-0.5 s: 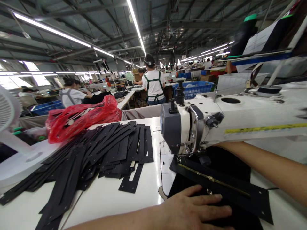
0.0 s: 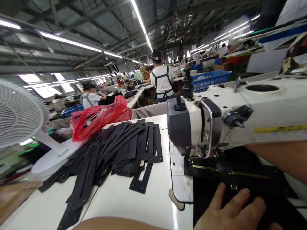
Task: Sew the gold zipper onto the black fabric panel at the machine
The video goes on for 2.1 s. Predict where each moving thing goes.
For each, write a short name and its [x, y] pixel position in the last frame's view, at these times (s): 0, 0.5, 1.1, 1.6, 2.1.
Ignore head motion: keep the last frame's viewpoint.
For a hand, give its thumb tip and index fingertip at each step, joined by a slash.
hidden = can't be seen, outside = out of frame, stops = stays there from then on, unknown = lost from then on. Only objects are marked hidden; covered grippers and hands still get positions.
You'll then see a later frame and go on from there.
black fabric panel with gold zipper: [235, 185] [241, 197] [246, 199] [246, 193] [242, 196]
left hand: outside/[279, 225] [192, 184]/[196, 177] [187, 173]/[191, 172] [187, 177]/[192, 172] [189, 175]/[193, 173]

